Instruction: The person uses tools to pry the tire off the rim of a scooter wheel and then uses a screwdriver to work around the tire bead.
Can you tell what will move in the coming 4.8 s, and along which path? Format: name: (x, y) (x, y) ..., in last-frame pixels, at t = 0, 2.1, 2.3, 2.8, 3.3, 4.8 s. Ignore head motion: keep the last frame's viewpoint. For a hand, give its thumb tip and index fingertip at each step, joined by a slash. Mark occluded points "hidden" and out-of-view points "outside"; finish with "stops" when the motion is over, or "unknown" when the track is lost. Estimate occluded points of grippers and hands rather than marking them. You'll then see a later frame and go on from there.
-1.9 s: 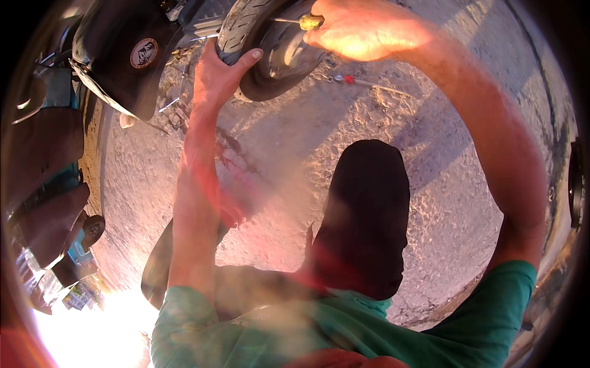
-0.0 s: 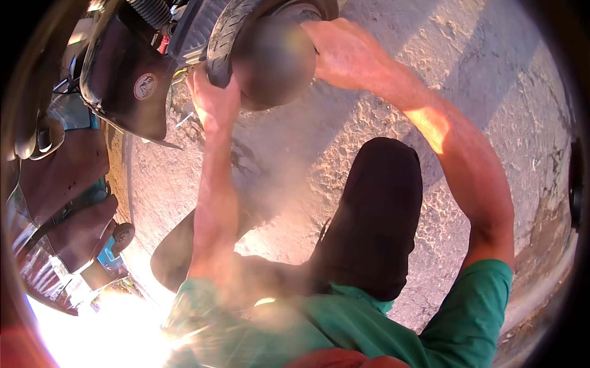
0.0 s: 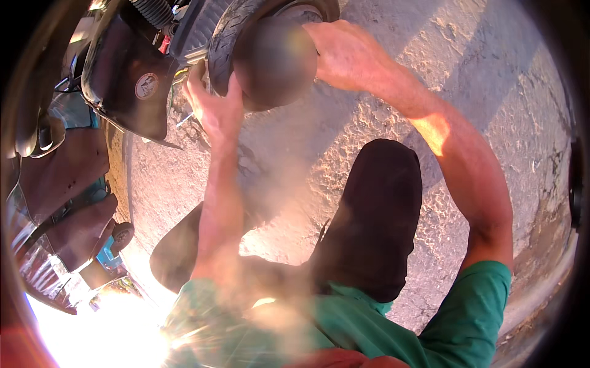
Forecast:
scooter wheel with black tire: (267, 51) (266, 45) (266, 45) (266, 45) (266, 45) (280, 52)
yellow and black screwdriver: hidden (290, 34) (299, 27) (310, 53) (326, 56) (353, 84)
metal tire lever with red collar: hidden (279, 90) (283, 82) (278, 78) (280, 76) (281, 87)
left hand: (244, 71)/(211, 62) (295, 114)/(308, 123) (311, 105)/(321, 111) (321, 101)/(328, 110) (333, 106)/(341, 111) (321, 104)/(321, 110)
right hand: (318, 54)/(309, 46) (304, 41)/(308, 35) (312, 42)/(313, 32) (305, 66)/(308, 50) (309, 65)/(315, 48) (288, 20)/outside

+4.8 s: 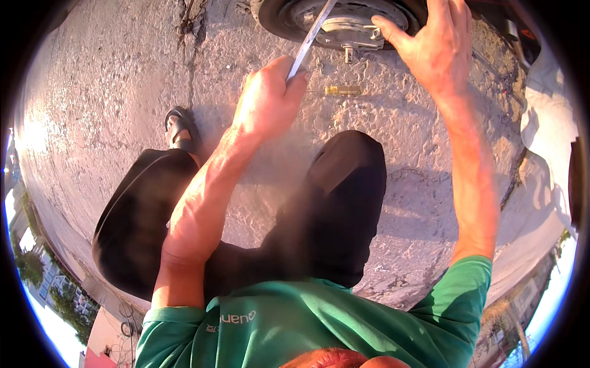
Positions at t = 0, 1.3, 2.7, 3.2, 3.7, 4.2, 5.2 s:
scooter wheel with black tire: (341, 17) (353, 28) outside outside outside (365, 13) (380, 7)
yellow and black screwdriver: (334, 90) (334, 90) hidden hidden hidden (342, 86) (441, 83)
metal tire lever with red collar: (309, 40) (326, 43) (326, 41) (332, 36) stops
left hand: (303, 77)/(296, 79) (329, 60)/(324, 66) (331, 89)/(311, 83) (318, 54)/(306, 43) (342, 5)/outside (319, 1)/outside (336, 4)/outside
right hand: (382, 15)/outside outside outside (357, 3)/outside outside (352, 87)/(365, 72) (452, 112)/(459, 95)

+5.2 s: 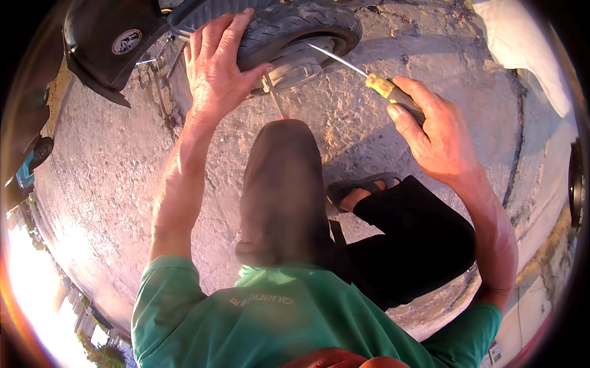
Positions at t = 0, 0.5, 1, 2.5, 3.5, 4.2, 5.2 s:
yellow and black screwdriver: (378, 84) (350, 57) (340, 56) (332, 92) (324, 97) (319, 84) (323, 110)
left hand: (262, 65)/(252, 10) (265, 62)/(256, 10) (266, 65)/(257, 14) (263, 68)/(254, 17) (259, 67)/(254, 16) (257, 70)/(247, 19) (252, 69)/(234, 21)
right hand: (395, 110)/(398, 85) (375, 82)/(373, 56) (360, 71)/(355, 43) (332, 104)/(337, 80) (322, 108)/(330, 80) (308, 91)/(316, 79) (341, 111)/(342, 108)

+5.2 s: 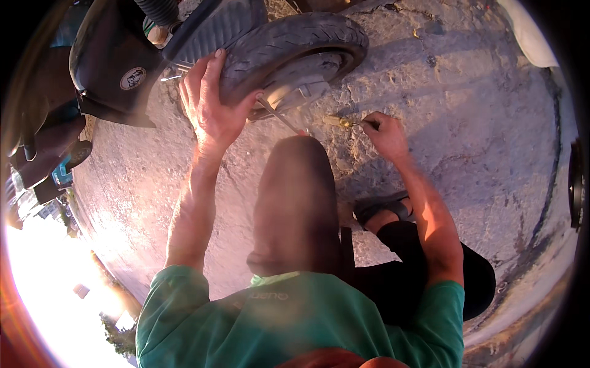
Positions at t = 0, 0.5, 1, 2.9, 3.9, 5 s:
yellow and black screwdriver: (347, 122) (355, 109) (370, 143) (346, 118) (329, 108) (325, 118)
left hand: (256, 92)/(221, 51) (257, 92)/(226, 50) (262, 89)/(230, 47) stops
right hand: (363, 125)/(365, 121) (352, 109)/(352, 104) (373, 158)/(359, 123) (336, 125)/(333, 98) (323, 123)/(322, 92) (319, 125)/(324, 100)

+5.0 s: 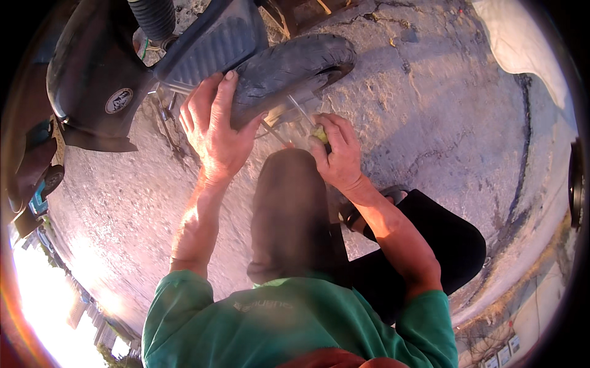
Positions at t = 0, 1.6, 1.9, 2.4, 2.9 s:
scooter wheel with black tire: (288, 78) (302, 80) (297, 81) (266, 95) (257, 96)
yellow and black screwdriver: (319, 133) (333, 100) (362, 122) (314, 29) (317, 23)
left hand: (255, 114)/(235, 70) (260, 96)/(271, 41) (263, 99)/(271, 44) (267, 88)/(244, 60) (239, 125)/(201, 107)
right hand: (312, 140)/(318, 117) (331, 109)/(339, 96) (366, 133)/(368, 114) (291, 43)/(287, 33) (293, 35)/(294, 26)

